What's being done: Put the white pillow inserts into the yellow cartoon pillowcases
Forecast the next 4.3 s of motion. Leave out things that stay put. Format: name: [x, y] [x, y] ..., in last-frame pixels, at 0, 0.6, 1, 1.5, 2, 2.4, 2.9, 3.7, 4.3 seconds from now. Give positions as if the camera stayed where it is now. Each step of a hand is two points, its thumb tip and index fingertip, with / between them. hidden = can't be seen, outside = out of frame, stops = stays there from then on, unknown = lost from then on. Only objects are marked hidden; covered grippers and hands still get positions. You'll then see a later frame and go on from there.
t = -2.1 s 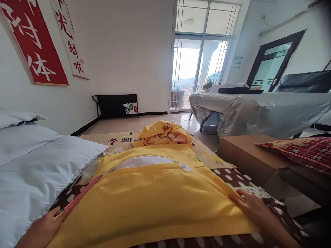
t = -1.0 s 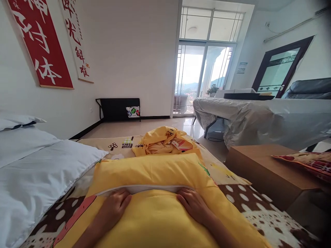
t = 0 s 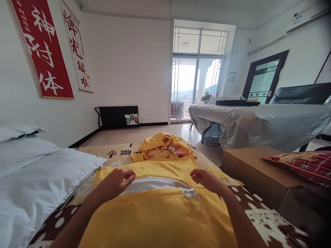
yellow cartoon pillowcase with white insert: [155, 203] [152, 187] [152, 189] [150, 189] [150, 189] [150, 187] [152, 184] stops
left hand: [137, 177]/[136, 184] [189, 196]/[186, 195] [192, 200]/[191, 204] [191, 206]/[193, 206] [192, 206]/[193, 207] [193, 203]/[194, 203] [188, 188]/[193, 194] [190, 191]/[192, 194] [187, 186]/[191, 191]
right hand: [193, 178]/[192, 180] [196, 191]/[190, 189] [199, 192]/[193, 193] [196, 198]/[201, 199] [196, 194]/[200, 197] [195, 194]/[199, 197] [191, 185]/[196, 192] stops

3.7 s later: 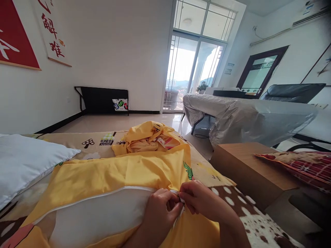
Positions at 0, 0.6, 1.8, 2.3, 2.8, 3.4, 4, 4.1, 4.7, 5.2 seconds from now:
left hand: [179, 204]/[181, 208] [176, 198]/[180, 204] [173, 197]/[174, 205] [175, 197]/[178, 204] [175, 198]/[178, 204] stops
right hand: [179, 193]/[186, 206] [180, 194]/[186, 205] [181, 196]/[188, 206] [183, 198]/[179, 196] [183, 196]/[180, 198] [182, 197]/[181, 201] [180, 196]/[183, 200] [181, 195]/[184, 199] [185, 192]/[188, 196] [191, 185]/[192, 188]

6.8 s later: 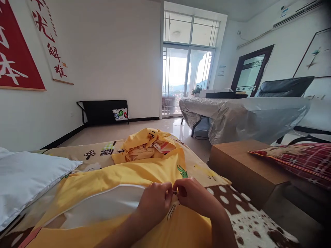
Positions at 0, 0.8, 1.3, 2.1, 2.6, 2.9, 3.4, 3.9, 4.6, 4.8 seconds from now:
yellow cartoon pillowcase with white insert: [132, 205] [139, 213] [135, 212] [136, 211] [136, 212] [138, 209] [136, 207] [135, 209] stops
left hand: [170, 191]/[172, 198] [152, 220]/[160, 218] unknown
right hand: [183, 196]/[175, 198] [183, 193]/[175, 193] [181, 193]/[174, 193] [181, 193]/[174, 193] [180, 191]/[173, 192] [178, 186]/[174, 186] [179, 185]/[175, 184] [180, 185]/[176, 184] [180, 187]/[176, 186] [179, 188]/[176, 188]

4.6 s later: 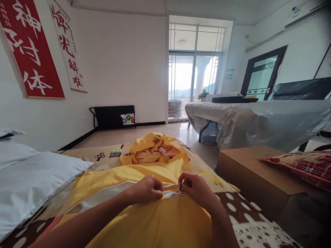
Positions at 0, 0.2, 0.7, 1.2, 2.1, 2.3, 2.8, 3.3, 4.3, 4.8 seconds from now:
yellow cartoon pillowcase with white insert: [142, 207] [143, 206] [142, 205] [142, 205] [141, 207] [140, 207] [141, 207] [142, 211] [147, 212] [148, 212]
left hand: [160, 197]/[161, 200] [159, 188]/[160, 192] [157, 200]/[160, 198] [179, 186]/[179, 189] [175, 189]/[174, 192] [172, 190]/[174, 197] [174, 190]/[177, 196] [173, 192]/[175, 198] [173, 178]/[176, 186] [164, 187]/[163, 192]
right hand: [183, 189]/[180, 188] [183, 190]/[179, 189] [184, 188]/[180, 188] [184, 187]/[181, 187] [184, 191]/[179, 192] [184, 192]/[178, 193] [182, 191]/[179, 196] [182, 192]/[180, 196] [180, 183]/[178, 184] [185, 187]/[184, 188]

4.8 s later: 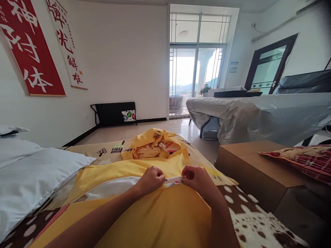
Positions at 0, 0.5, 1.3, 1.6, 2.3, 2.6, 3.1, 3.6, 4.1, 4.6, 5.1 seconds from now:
yellow cartoon pillowcase with white insert: [147, 203] [144, 204] [142, 205] [139, 204] [131, 206] [129, 207] [118, 206] [113, 204] [113, 202] [118, 198] [109, 206]
left hand: [163, 179]/[162, 184] [159, 180]/[161, 187] [145, 183]/[143, 191] [133, 184]/[131, 193] [117, 188]/[115, 199] [106, 189]/[103, 201] [98, 191]/[96, 201] [98, 191]/[99, 201] [89, 194]/[83, 205] [71, 203]/[64, 213] [55, 205]/[48, 218]
right hand: [183, 179]/[182, 180] [166, 187]/[163, 184] [169, 186]/[169, 191] [170, 187]/[170, 191] [170, 188]/[171, 192] [170, 187]/[173, 192] [156, 188]/[153, 186] [108, 193]/[105, 196] [110, 192]/[108, 200] [111, 196]/[109, 205] [97, 196]/[94, 203]

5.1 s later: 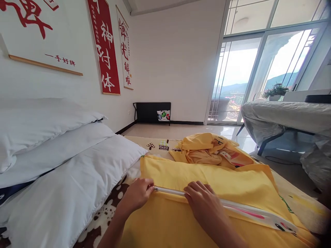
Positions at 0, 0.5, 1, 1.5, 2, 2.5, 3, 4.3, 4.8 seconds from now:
yellow cartoon pillowcase with white insert: [207, 207] [206, 204] [206, 202] [206, 202] [206, 201] [205, 201] [205, 201] [202, 214] [201, 214]
left hand: [153, 185]/[150, 195] [153, 187]/[151, 196] [153, 185]/[151, 196] [149, 183]/[146, 193] [145, 185]/[140, 192] [150, 188]/[145, 194] [143, 190]/[139, 191] [153, 188]/[149, 191] [152, 187]/[147, 190]
right hand: [186, 190]/[183, 196] [160, 190]/[158, 195] [161, 189]/[159, 195] [161, 188]/[160, 194] [161, 189]/[160, 195] [161, 190]/[160, 196] [162, 191]/[160, 198] [173, 193]/[173, 196] [265, 213]/[265, 219]

